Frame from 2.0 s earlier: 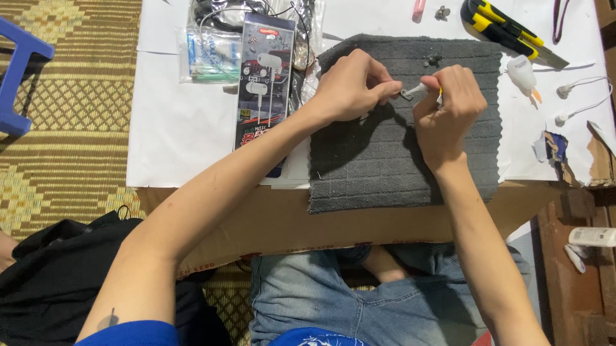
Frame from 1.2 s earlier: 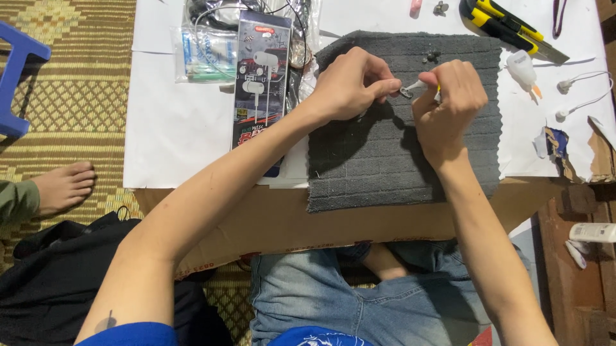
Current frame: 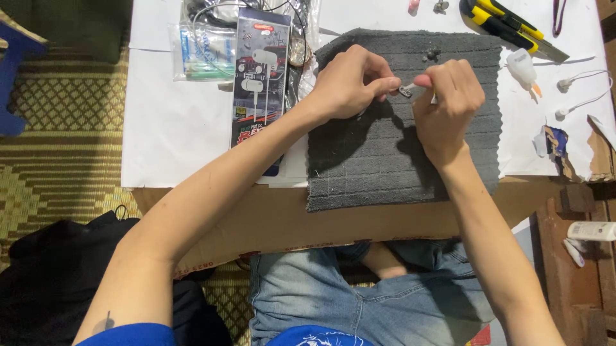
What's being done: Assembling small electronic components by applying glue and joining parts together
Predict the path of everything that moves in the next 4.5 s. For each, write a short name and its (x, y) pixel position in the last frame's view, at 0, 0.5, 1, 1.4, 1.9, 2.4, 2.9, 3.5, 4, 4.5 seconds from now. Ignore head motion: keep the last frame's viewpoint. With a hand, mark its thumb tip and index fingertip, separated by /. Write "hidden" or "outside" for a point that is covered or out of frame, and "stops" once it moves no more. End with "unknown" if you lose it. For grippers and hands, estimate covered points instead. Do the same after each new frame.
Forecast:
small yellow and silver glue tube: (427, 87) (430, 90) (434, 91) (421, 90) (416, 90) (418, 84) (437, 72) (438, 75) (437, 82) (435, 84)
small open earbud housing: (405, 91) (405, 90) (404, 90) (396, 83) (393, 74) (397, 72) (397, 75) (398, 76) (403, 80) (401, 81)
left hand: (395, 84)/(388, 94) (395, 82)/(389, 94) (394, 83)/(388, 92) (389, 73)/(389, 81) (389, 64)/(386, 70) (392, 63)/(388, 73) (392, 65)/(388, 75) (389, 67)/(383, 75) (394, 71)/(387, 80) (393, 73)/(386, 81)
right hand: (421, 65)/(425, 87) (425, 63)/(430, 87) (429, 69)/(435, 89) (418, 83)/(424, 92) (413, 86)/(419, 90) (424, 83)/(419, 62) (421, 78)/(424, 62) (419, 73)/(416, 72) (426, 75)/(417, 62) (426, 81)/(417, 66)

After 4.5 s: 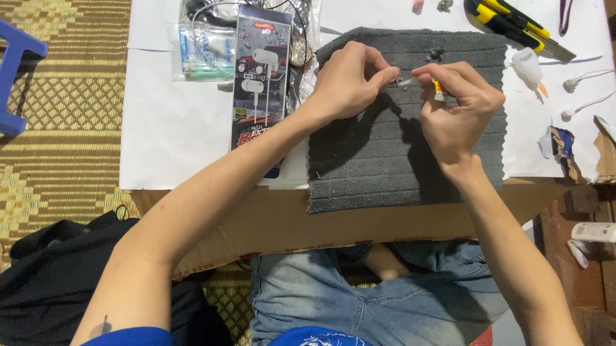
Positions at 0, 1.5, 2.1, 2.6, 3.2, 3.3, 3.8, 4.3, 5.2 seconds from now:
small yellow and silver glue tube: (435, 86) (441, 91) (437, 92) (432, 96) (444, 85) (440, 83) (438, 86) (419, 88) (422, 80)
small open earbud housing: (400, 83) (400, 87) (401, 89) (400, 85) (402, 76) (402, 69) (398, 71) (391, 67) (396, 72)
left hand: (392, 74)/(385, 83) (394, 76)/(385, 85) (394, 80)/(386, 88) (394, 76)/(386, 88) (394, 77)/(393, 81) (392, 67)/(386, 80) (386, 72)/(384, 74) (382, 68)/(385, 68) (387, 70)/(388, 72)
right hand: (425, 82)/(416, 67) (432, 85)/(423, 73) (429, 86)/(419, 72) (426, 84)/(415, 73) (430, 70)/(440, 53) (428, 78)/(438, 62) (430, 80)/(435, 69) (413, 73)/(412, 70) (426, 86)/(416, 59)

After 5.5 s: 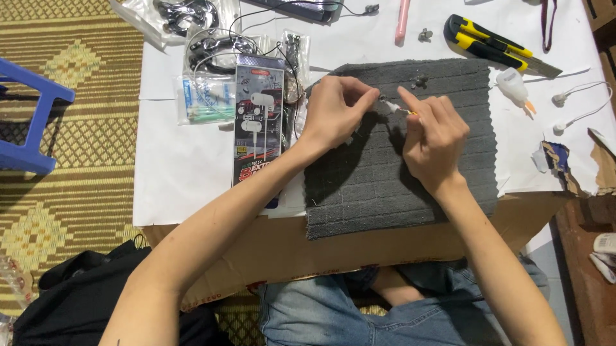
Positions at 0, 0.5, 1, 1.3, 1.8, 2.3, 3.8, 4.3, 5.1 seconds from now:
small yellow and silver glue tube: (406, 111) (432, 107) (430, 107) (429, 108) (429, 108) (426, 110) (423, 117) stops
small open earbud housing: (383, 98) (389, 101) (395, 107) (395, 109) (396, 109) (394, 109) stops
left hand: (374, 96)/(378, 98) (377, 99)/(379, 101) (379, 105)/(380, 110) stops
right hand: (409, 120)/(397, 88) (417, 94)/(404, 93) (418, 90)/(403, 98) (419, 91)/(403, 98) (420, 91)/(402, 98) (415, 93)/(398, 99) (414, 113)/(405, 100) (420, 111)/(410, 99) (417, 106)/(410, 97)

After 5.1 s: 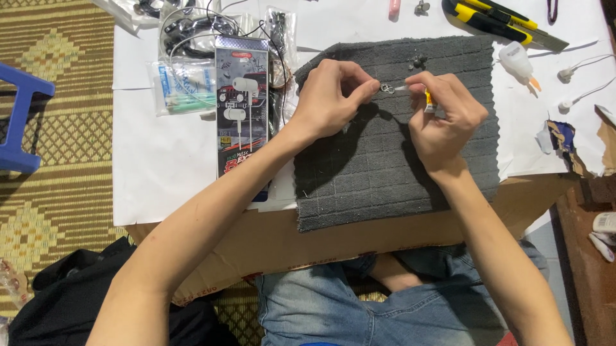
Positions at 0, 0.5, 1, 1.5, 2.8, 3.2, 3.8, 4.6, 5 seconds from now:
small yellow and silver glue tube: (426, 97) (423, 97) (415, 101) (417, 103) (414, 103) (414, 104) (475, 72) (434, 96) (434, 96)
small open earbud housing: (387, 88) (389, 90) (390, 91) (389, 92) (387, 91) (388, 90) (382, 63) (370, 33) (377, 32)
small dark earbud cap: (418, 62) (418, 62) (418, 62) (418, 62) (418, 62) (418, 62) (418, 62) (411, 70) (425, 34)
left hand: (375, 87)/(373, 94) (377, 90)/(374, 96) (379, 92)/(375, 99) (379, 92)/(375, 97) (374, 89)/(373, 94) (376, 89)/(372, 94) (371, 67)/(370, 71) (356, 38)/(360, 43) (364, 38)/(366, 43)
right hand: (415, 87)/(408, 77) (411, 84)/(405, 74) (407, 83)/(398, 78) (413, 91)/(402, 81) (412, 92)/(400, 82) (412, 90)/(400, 82) (469, 54)/(457, 63) (429, 70)/(432, 59) (433, 39)/(439, 33)

